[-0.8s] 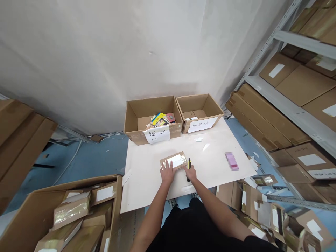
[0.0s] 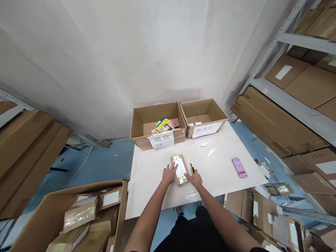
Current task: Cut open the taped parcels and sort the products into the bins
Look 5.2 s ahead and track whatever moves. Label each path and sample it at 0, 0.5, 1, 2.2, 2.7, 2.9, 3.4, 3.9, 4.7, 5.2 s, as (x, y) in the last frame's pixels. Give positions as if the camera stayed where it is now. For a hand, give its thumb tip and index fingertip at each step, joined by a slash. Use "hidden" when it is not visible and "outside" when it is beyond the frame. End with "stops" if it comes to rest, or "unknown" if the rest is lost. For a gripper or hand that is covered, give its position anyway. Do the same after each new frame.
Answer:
small cardboard parcel with white label: (180, 169) (182, 168) (181, 168) (180, 167) (184, 169) (183, 169) (185, 169) (187, 172) (169, 168) (164, 170)
black and yellow utility knife: (193, 171) (200, 170) (201, 174) (206, 167) stops
clear plastic wrapping: hidden hidden hidden hidden hidden hidden (185, 170) (185, 170) (167, 173) (165, 175)
left hand: (175, 178)/(178, 164) (182, 174)/(181, 165) (181, 174)/(181, 165) (178, 169)/(172, 167) (177, 170)/(177, 176) (177, 170)/(177, 175) (175, 171)/(176, 165) (188, 189)/(186, 182) (167, 186)/(169, 178) (163, 189)/(165, 189)
right hand: (186, 172)/(192, 171) (198, 163)/(198, 170) (196, 167)/(200, 175) (185, 166)/(191, 158) (185, 165)/(188, 155) (183, 170)/(189, 158) (195, 168)/(195, 161) (191, 164)/(188, 152) (170, 176)/(165, 166) (166, 181)/(162, 167)

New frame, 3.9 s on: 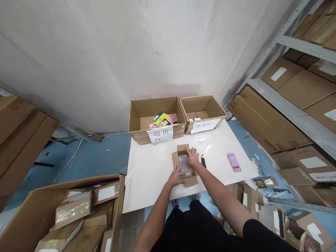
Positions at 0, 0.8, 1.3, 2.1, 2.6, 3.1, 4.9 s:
small cardboard parcel with white label: (185, 167) (167, 163) (162, 165) (148, 168) (145, 169) stops
clear plastic wrapping: (185, 166) (166, 167) (164, 170) (178, 164) (179, 165) (189, 159) (189, 159)
peach product pack with blue picture: hidden hidden hidden (178, 164) (179, 166) (184, 157) (189, 155)
left hand: (186, 183)/(184, 177) (165, 180)/(167, 173) (161, 183)/(163, 183) (143, 186)/(144, 182) (168, 181)/(172, 176) (173, 177)/(174, 173) unknown
right hand: (189, 159)/(186, 148) (168, 171)/(163, 161) (164, 176)/(159, 163) (181, 159)/(177, 152) (179, 176)/(175, 168) (197, 169)/(197, 158) (192, 158)/(192, 154)

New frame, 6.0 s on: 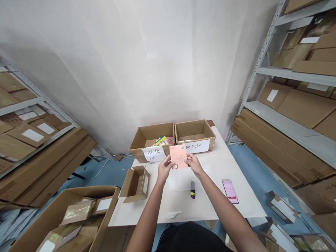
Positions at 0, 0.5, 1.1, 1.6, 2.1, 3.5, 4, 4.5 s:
small cardboard parcel with white label: (136, 183) (136, 183) (136, 183) (136, 183) (136, 183) (146, 190) (162, 178) (237, 208)
clear plastic wrapping: (183, 180) (183, 180) (183, 180) (183, 180) (183, 180) hidden (151, 179) (242, 217)
peach product pack with blue picture: (179, 156) (170, 151) (158, 135) (156, 143) hidden hidden hidden hidden
left hand: (175, 162)/(172, 154) (163, 156)/(163, 150) (150, 136)/(149, 133) (159, 155)/(159, 152) (179, 200)/(180, 193) (136, 211)/(138, 209) (152, 196)/(152, 196) (224, 225)/(226, 223)
right hand: (184, 159)/(183, 154) (173, 153)/(176, 147) (162, 134)/(167, 131) (176, 153)/(178, 149) (203, 196)/(204, 188) unknown

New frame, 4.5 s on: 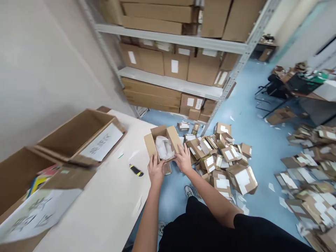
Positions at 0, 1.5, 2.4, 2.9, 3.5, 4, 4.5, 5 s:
cardboard parcel with shiny yellowish tape: outside outside outside outside outside outside (91, 240) (116, 200)
left hand: (164, 163)/(165, 160) (140, 197)/(130, 187) outside unknown
right hand: (175, 159)/(174, 156) (152, 177)/(143, 170) outside unknown

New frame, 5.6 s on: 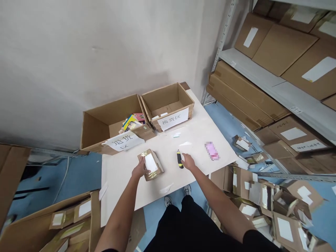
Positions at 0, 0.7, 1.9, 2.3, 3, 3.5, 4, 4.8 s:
black and yellow utility knife: (180, 160) (175, 158) (153, 162) (154, 161) (166, 175) (171, 164) (173, 151) (176, 162)
cardboard parcel with shiny yellowish tape: (151, 165) (153, 164) (153, 163) (152, 163) (153, 164) (155, 164) (157, 169) (158, 166)
left hand: (151, 172)/(145, 156) (156, 169)/(148, 158) (152, 170)/(148, 158) (152, 169)/(148, 158) (151, 170)/(147, 158) (153, 169)/(152, 161) (157, 176)/(155, 167) (162, 171)/(160, 163)
right hand: (182, 160)/(182, 153) (172, 160)/(174, 155) (150, 164)/(154, 162) (151, 164)/(154, 161) (165, 180)/(167, 177) (166, 170)/(172, 168) (169, 151)/(171, 154) (172, 162)/(175, 165)

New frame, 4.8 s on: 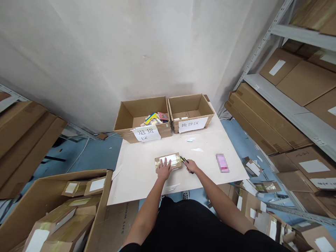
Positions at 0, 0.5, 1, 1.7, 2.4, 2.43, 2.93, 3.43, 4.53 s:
black and yellow utility knife: (186, 163) (191, 166) (182, 157) (184, 156) (187, 160) (187, 160) (189, 164) (183, 159) (165, 163)
cardboard parcel with shiny yellowish tape: (169, 162) (168, 163) (169, 162) (169, 161) (170, 161) (170, 161) (170, 161) (172, 160) (156, 163)
left hand: (172, 168)/(171, 160) (172, 168)/(170, 160) (163, 163)/(160, 158) (170, 170)/(169, 159) (173, 166)/(171, 159) (173, 166)/(171, 159) (173, 165)/(171, 159) (164, 161)/(164, 155) (150, 170)/(147, 167)
right hand: (183, 161)/(186, 165) (187, 164)/(190, 167) (175, 162)/(181, 160) (177, 161)/(184, 159) (183, 156)/(185, 159) (183, 156)/(185, 159) (184, 161)/(186, 164) (178, 162)/(183, 162) (163, 159)/(163, 161)

